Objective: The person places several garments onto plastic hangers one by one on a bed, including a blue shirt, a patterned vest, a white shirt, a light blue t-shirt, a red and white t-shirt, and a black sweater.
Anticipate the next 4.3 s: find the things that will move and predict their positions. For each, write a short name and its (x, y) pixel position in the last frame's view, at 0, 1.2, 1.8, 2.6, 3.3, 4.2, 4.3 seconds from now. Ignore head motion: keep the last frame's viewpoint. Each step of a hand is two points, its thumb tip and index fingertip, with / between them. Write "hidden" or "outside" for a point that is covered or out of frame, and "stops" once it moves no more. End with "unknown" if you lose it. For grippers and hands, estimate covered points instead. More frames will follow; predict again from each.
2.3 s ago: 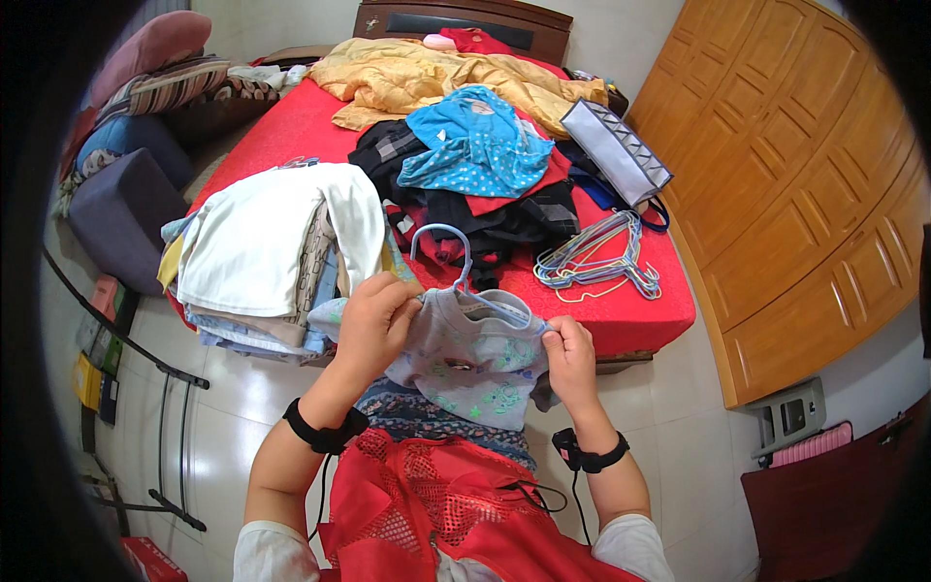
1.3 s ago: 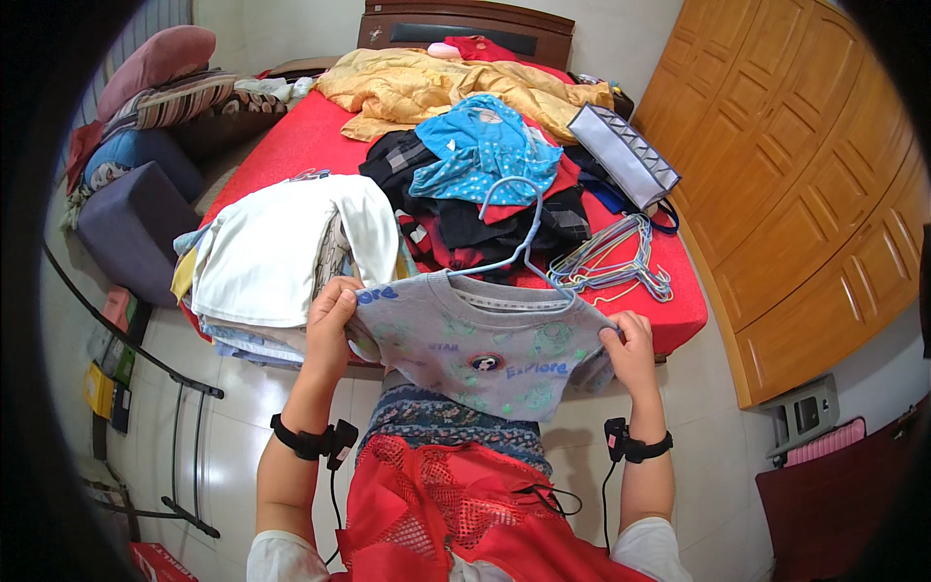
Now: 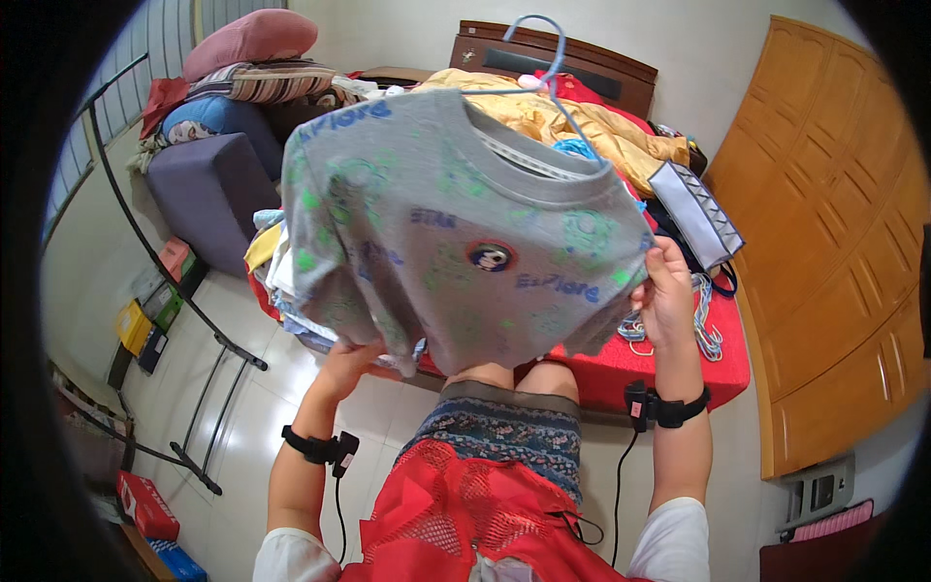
gray printed sweatshirt: (465, 240) (365, 250) stops
light blue plastic hanger: (550, 93) (405, 182) stops
blue polka-dot garment: (576, 150) (576, 150) (584, 196) (586, 247) (581, 243) (574, 256) (572, 257)
left hand: (380, 350)/(385, 323) (551, 281)/(542, 234) (564, 250)/(567, 245) (533, 368)/(533, 358) (563, 303)/(553, 287) (521, 327)/(513, 324) (515, 326)/(500, 321)
right hand: (654, 245)/(644, 244) (590, 266)/(601, 254) (603, 237)/(622, 241) (590, 312)/(599, 298) (541, 345)/(553, 343) (589, 279)/(584, 266) (601, 270)/(599, 261)

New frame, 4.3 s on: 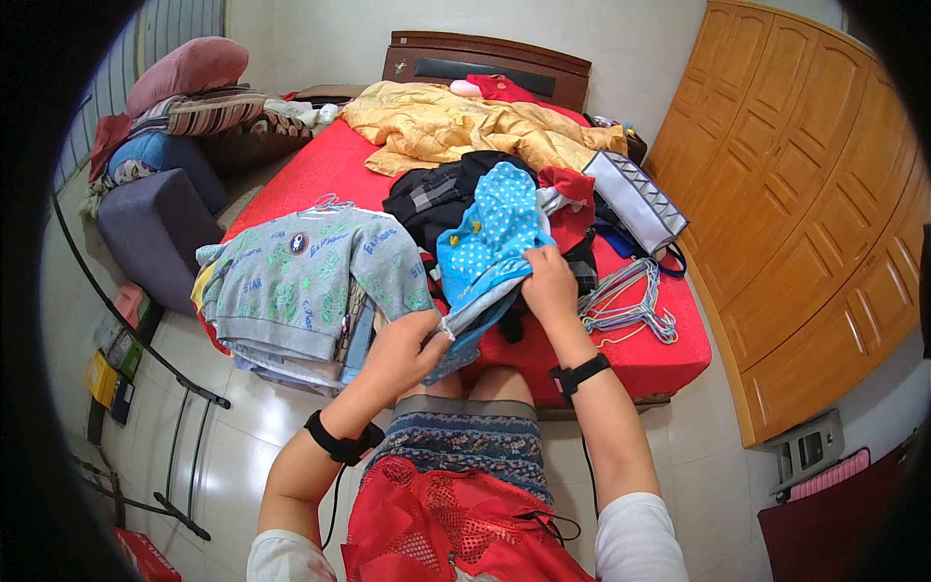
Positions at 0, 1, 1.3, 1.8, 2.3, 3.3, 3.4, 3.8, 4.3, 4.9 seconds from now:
blue polka-dot garment: (487, 262) (465, 315) (466, 331) (474, 344) (495, 336) (503, 361) stops
bunch of pale hangers: (628, 303) (628, 303) (628, 303) (628, 303) (628, 303) (628, 303) (629, 296) (631, 314) (640, 331) (639, 337)
left hand: (446, 338)/(431, 335) (336, 296)/(338, 283) (324, 293)/(322, 279) (369, 314)/(378, 310) (403, 274)/(431, 271) (439, 329)/(437, 318) stops
right hand: (533, 270)/(530, 260) (583, 329)/(588, 330) (620, 334)/(624, 328) (591, 346)/(561, 345) (592, 326)/(557, 321) (568, 320)/(595, 314) (568, 319)/(595, 320) (586, 338)/(606, 347) (623, 349)/(633, 353) (660, 343)/(664, 348)

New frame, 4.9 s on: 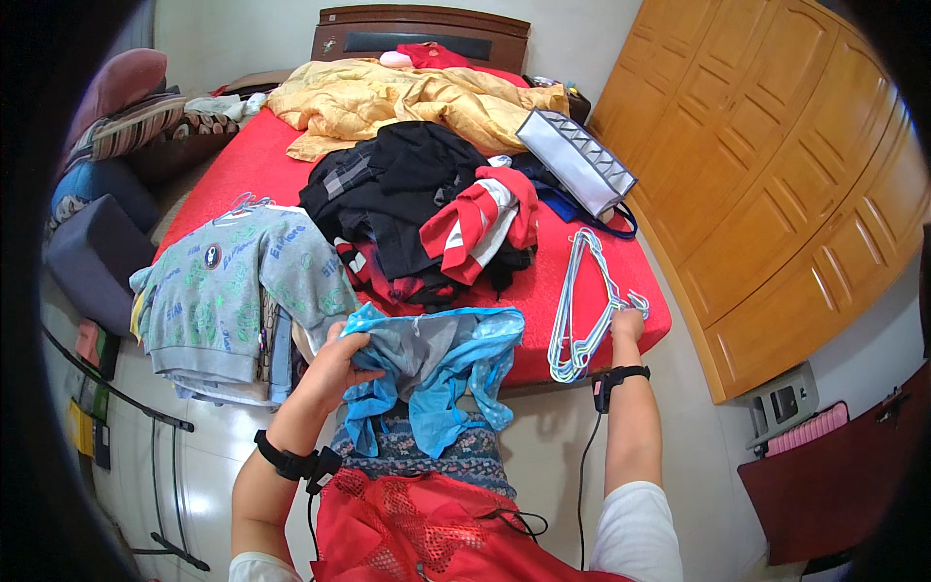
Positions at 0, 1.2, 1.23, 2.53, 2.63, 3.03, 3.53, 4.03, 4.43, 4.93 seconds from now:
blue polka-dot garment: (432, 367) (425, 367) (425, 366) (414, 371) (412, 372) (383, 381) (382, 388) (389, 372) (391, 363) (384, 375)
thin dark blue hanger: hidden (604, 298) (605, 297) (527, 354) (526, 353) (482, 343) (451, 349) (411, 312) (374, 281) (377, 294)
left hand: (364, 335)/(364, 322) (367, 333)/(365, 326) (369, 334)/(363, 325) (356, 325)/(348, 315) (362, 330)/(355, 319) (411, 395)/(405, 375) (381, 359)/(377, 355) (332, 343)/(331, 339) (303, 330)/(300, 327) (318, 339)/(314, 335)
right hand: (613, 311)/(619, 315) (614, 285)/(618, 278) (613, 283)/(615, 275) (512, 353)/(503, 361) (502, 351)/(493, 359) (477, 338)/(467, 350) (447, 354)/(443, 357) (498, 349)/(496, 343) (524, 349)/(524, 334) (490, 348)/(496, 309)

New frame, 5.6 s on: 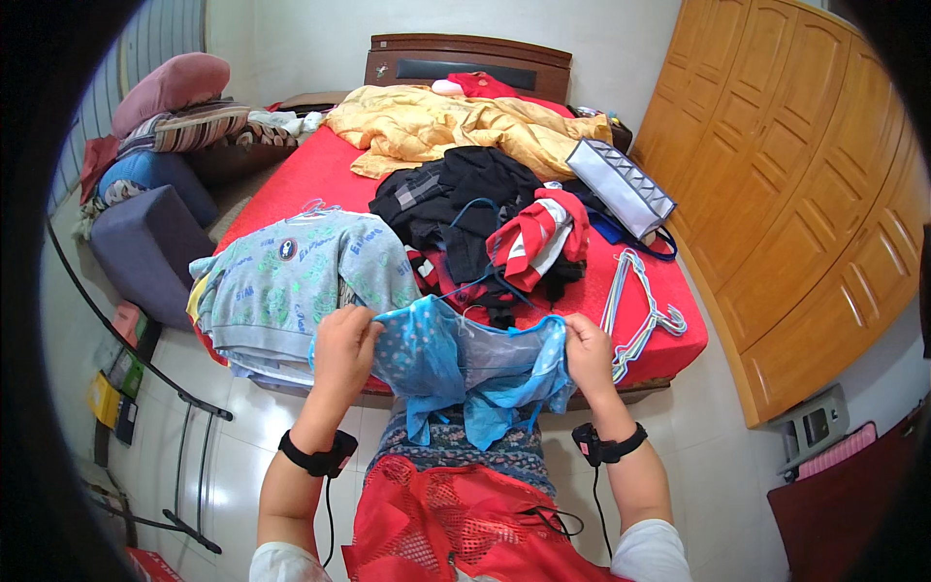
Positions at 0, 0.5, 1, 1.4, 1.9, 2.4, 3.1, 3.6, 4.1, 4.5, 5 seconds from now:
blue polka-dot garment: (465, 364) (458, 353) (421, 351) (345, 357) (236, 350) (272, 285) (293, 289) stops
thin dark blue hanger: (492, 268) (480, 244) (372, 239) (264, 232) (149, 221) hidden hidden hidden hidden hidden hidden
red and white koala shirt: (540, 237) (540, 237) (540, 237) (540, 237) (540, 237) (540, 237) (540, 237) (540, 231) (511, 258) (493, 292) (502, 299)
left hand: (378, 326)/(372, 324) (367, 310)/(359, 309) (289, 320)/(287, 331) (205, 353)/(207, 358) (185, 378)/(147, 362) (252, 327)/(253, 318) (485, 287)/(483, 273) (534, 275)/(533, 244) (465, 303)/(459, 276) (443, 342)/(435, 330) (506, 249)/(499, 223)
right hand: (563, 325)/(559, 323) (555, 303)/(548, 300) (537, 294)/(535, 292) (450, 261)/(442, 275) (297, 255)/(288, 264) (378, 193)/(389, 192) (541, 258)/(547, 251) (564, 263)/(585, 257) (562, 252)/(564, 249) (530, 322)/(527, 315) (529, 300)/(539, 303)

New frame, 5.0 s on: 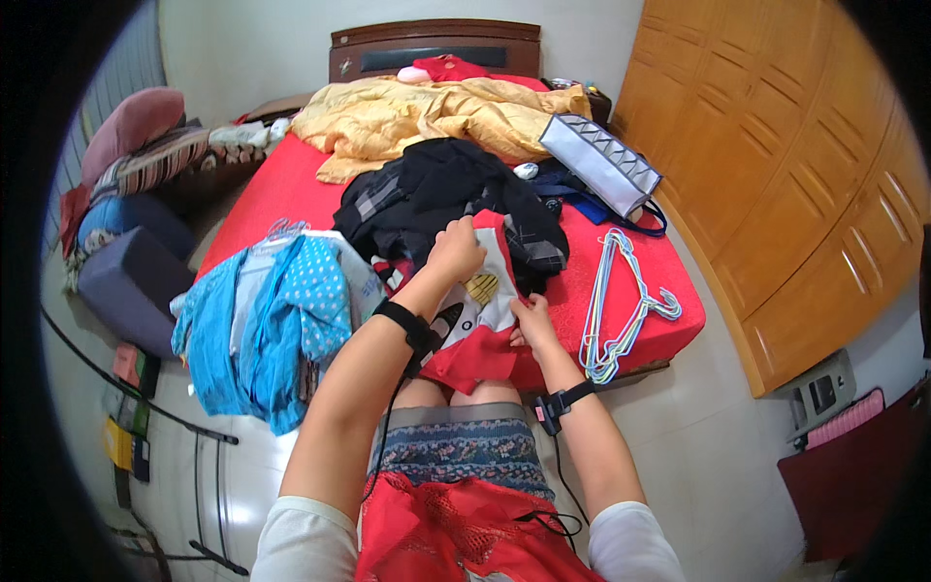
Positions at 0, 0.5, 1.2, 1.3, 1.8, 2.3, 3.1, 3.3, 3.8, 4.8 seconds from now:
red and white koala shirt: (477, 303) (480, 301) (447, 236) (451, 229) (471, 351) (465, 361) (456, 363) (450, 367) stops
white plastic hanger: hidden hidden hidden hidden hidden (632, 304) (628, 274) (609, 278) (548, 359) (531, 383)
left hand: (475, 250)/(466, 222) (473, 239)/(473, 220) (368, 151)/(359, 154) (363, 160)/(349, 160) (409, 329)/(397, 328) (424, 359)/(414, 357) (414, 369)/(407, 363) (406, 366)/(400, 362) (405, 369)/(399, 368) (408, 371)/(410, 364)
right hand: (508, 299)/(520, 299) (524, 296)/(531, 289) (563, 196)/(566, 200) (574, 189)/(574, 198) (536, 312)/(539, 322) (634, 312)/(648, 315) (648, 295)/(647, 292) (630, 296)/(634, 283) (579, 354)/(569, 358) (563, 374)/(555, 382)

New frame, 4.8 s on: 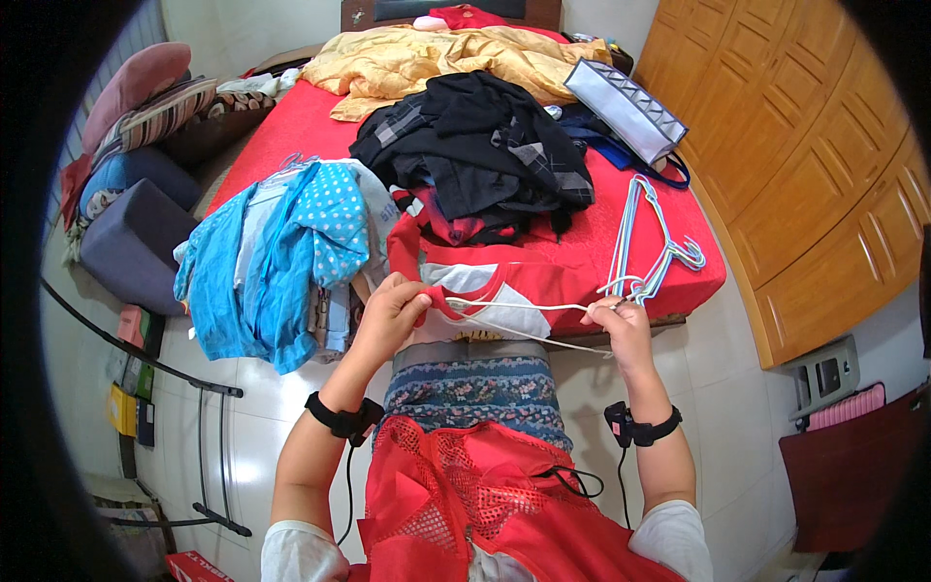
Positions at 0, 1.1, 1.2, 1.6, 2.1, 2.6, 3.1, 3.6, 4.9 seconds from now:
red and white koala shirt: (480, 298) (491, 285) (491, 284) (482, 269) (472, 268) (484, 271) (499, 280) (480, 284) (474, 279)
white plastic hanger: (560, 317) (546, 271) (549, 268) (544, 243) (533, 239) (494, 228) (497, 252) (489, 253) (492, 208)
left hand: (428, 300)/(431, 293) (493, 269)/(483, 258) (482, 264)/(473, 253) (461, 247)/(455, 239) (447, 248)/(443, 242) (407, 248)/(407, 245) (401, 257)/(401, 254) (403, 262)/(401, 259) (340, 262)/(349, 270)
right hand: (594, 309)/(585, 317) (547, 265)/(544, 264) (551, 261)/(549, 260) (541, 273)/(544, 254) (507, 297)/(516, 292) (577, 303)/(586, 286) (621, 288)/(622, 282) (589, 291)/(585, 275) (625, 259)/(620, 257)

